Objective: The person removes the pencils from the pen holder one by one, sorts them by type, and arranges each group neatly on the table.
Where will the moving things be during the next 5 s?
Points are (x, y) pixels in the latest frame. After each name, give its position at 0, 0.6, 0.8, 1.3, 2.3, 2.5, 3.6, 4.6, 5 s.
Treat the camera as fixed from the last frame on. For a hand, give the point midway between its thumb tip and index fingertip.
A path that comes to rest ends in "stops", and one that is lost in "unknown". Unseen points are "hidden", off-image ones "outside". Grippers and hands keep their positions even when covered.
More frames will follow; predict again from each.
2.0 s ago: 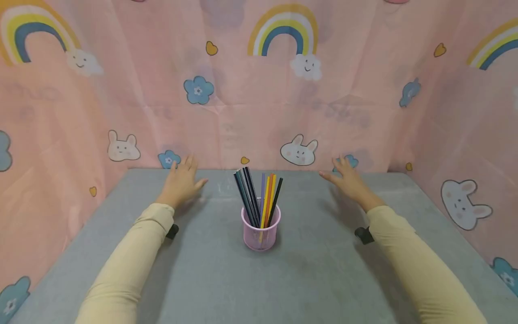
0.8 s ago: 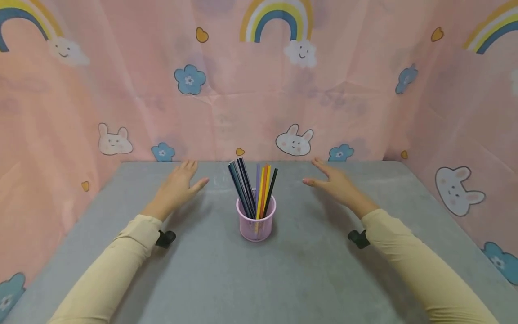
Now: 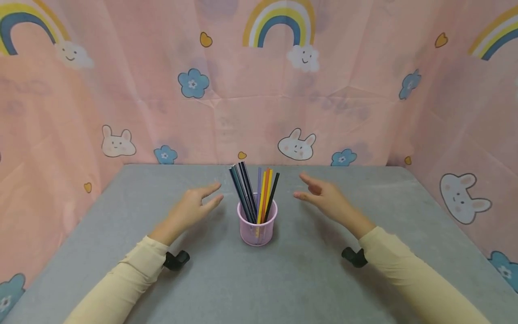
black pencil with white eraser: (271, 199) (271, 199) (271, 199) (271, 199) (271, 199) (271, 199) (279, 184) (299, 196) (298, 214)
left hand: (230, 190) (240, 201) (243, 202) (248, 204) stops
right hand: (302, 182) (293, 193) (290, 194) (286, 196) (283, 184) (282, 184) (293, 160) (308, 168) (302, 183)

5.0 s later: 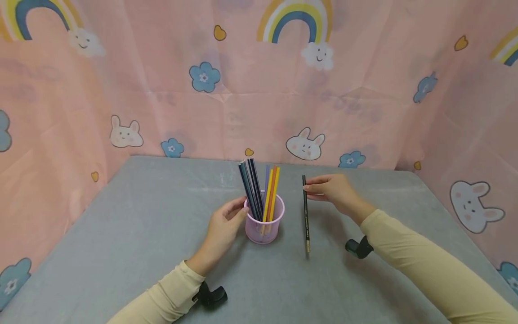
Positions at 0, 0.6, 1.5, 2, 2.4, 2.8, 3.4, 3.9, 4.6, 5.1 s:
black pencil with white eraser: (306, 214) (302, 225) (301, 231) stops
right hand: (311, 184) (306, 196) (304, 205) (302, 207) (303, 205) (301, 195) (294, 187) (290, 181) (282, 180) (281, 181)

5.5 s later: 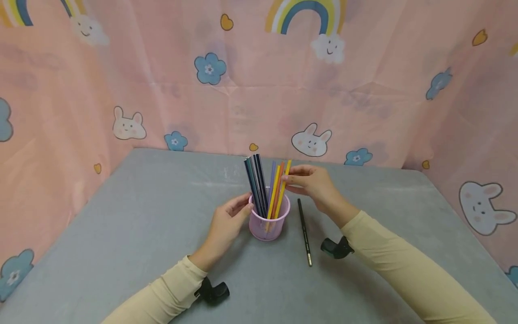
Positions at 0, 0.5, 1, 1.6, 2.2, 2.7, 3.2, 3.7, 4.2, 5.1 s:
yellow pencil with blue eraser: (282, 191) (291, 180) (308, 172) (326, 190) (331, 194) (328, 211) (325, 224) (321, 229) stops
right hand: (290, 175) (302, 160) (318, 153) (335, 164) (335, 169) (330, 186) (325, 200) (320, 207) (319, 210) (311, 184)

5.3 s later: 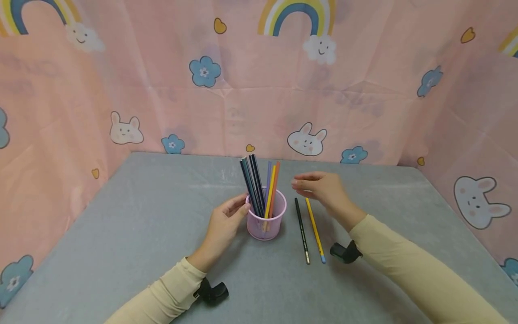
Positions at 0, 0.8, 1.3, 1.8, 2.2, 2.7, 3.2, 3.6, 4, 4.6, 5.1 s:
orange pencil with yellow eraser: (274, 192) (274, 193) (274, 193) (281, 187) (288, 177) (301, 175) (318, 187) (325, 203) (327, 215) (329, 225) (328, 227)
right hand: (300, 180) (285, 176) (283, 176) (291, 168) (302, 151) (316, 149) (328, 160) (330, 177) (329, 189) (328, 201) (327, 205)

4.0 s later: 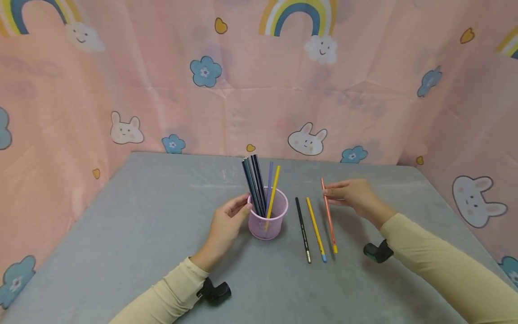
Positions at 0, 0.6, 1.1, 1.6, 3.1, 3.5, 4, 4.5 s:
orange pencil with yellow eraser: (329, 215) (331, 225) stops
yellow pencil with blue eraser: (273, 195) (273, 195) (273, 195) (273, 195) (272, 196) (272, 195) (279, 185) (294, 167)
right hand: (330, 189) (329, 200) (328, 204) (328, 200) (284, 172) (282, 172) (290, 155) (306, 137)

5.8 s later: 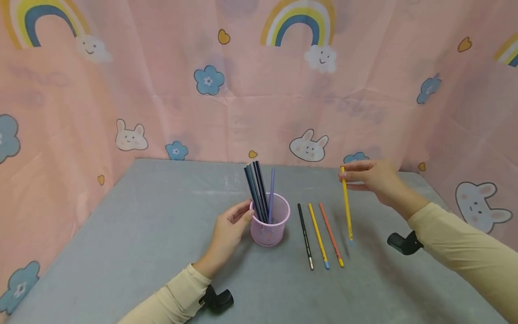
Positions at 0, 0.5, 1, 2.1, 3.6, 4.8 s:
yellow pencil with blue eraser: (347, 203) (350, 219) (344, 228) (341, 233) (341, 241) (341, 241)
purple pencil: (271, 197) (271, 197) (271, 197) (271, 197) (271, 196) (289, 172)
right hand: (344, 171) (345, 185) (338, 197) (336, 207) (279, 177) (301, 143)

